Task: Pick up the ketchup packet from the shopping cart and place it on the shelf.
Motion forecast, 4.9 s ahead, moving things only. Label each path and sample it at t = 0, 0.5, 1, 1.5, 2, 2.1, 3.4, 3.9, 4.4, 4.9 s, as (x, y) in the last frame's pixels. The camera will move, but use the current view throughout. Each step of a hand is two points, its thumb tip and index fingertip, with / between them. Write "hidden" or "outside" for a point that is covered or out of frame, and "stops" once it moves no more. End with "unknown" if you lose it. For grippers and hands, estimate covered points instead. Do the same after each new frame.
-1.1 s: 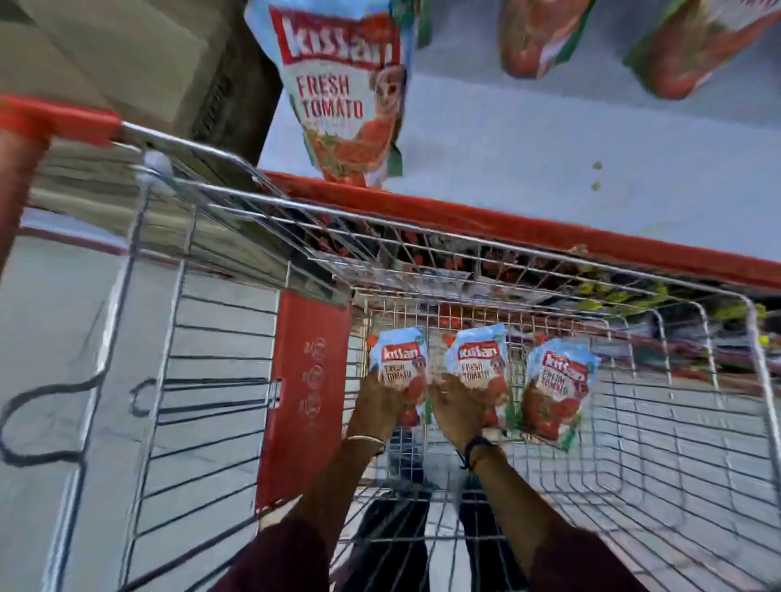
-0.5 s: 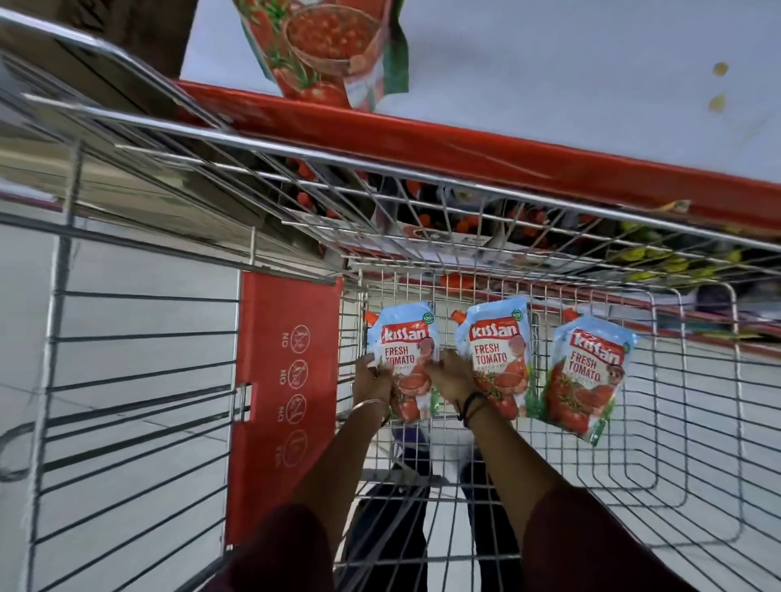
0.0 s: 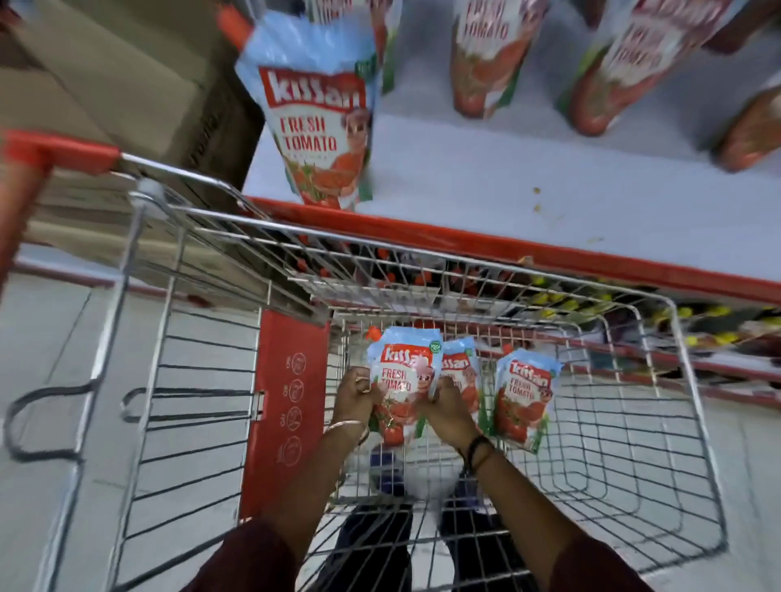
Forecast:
Kissan ketchup pouch: (404, 380) (488, 310) (516, 145) (491, 163) (499, 156) stops
Kissan ketchup pouch: (460, 372) (460, 372) (460, 372) (460, 372) (460, 372) (460, 372) (498, 386) (692, 270) (714, 169) (668, 198)
left hand: (384, 390)/(375, 382) (456, 314)/(431, 306) (470, 155)/(458, 129) (450, 177)/(436, 158) (445, 289)/(432, 267) (441, 321)/(428, 308) (477, 411)/(471, 392) (625, 317)/(640, 295) (646, 192)/(649, 161) (591, 215)/(594, 190)
right hand: (414, 399)/(414, 395) (496, 326)/(514, 321) (526, 170)/(560, 162) (503, 192)/(529, 184) (516, 323)/(522, 315) (509, 349)/(508, 350) (520, 403)/(518, 385) (726, 298)/(748, 271) (745, 191)/outside (681, 220)/(728, 198)

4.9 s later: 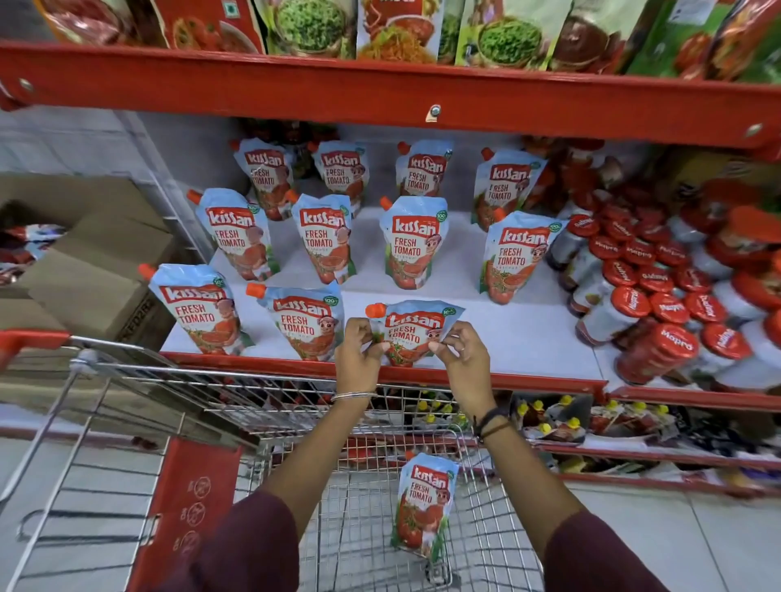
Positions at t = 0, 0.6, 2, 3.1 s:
Kissan ketchup pouch: (423, 503) (423, 503) (423, 488) (533, 319)
left hand: (384, 345)/(374, 330) (384, 421)/(374, 394) (406, 497)/(402, 487) (503, 329)/(499, 310)
right hand: (431, 343)/(440, 331) (443, 428)/(448, 418) (435, 495)/(441, 496) (551, 326)/(563, 326)

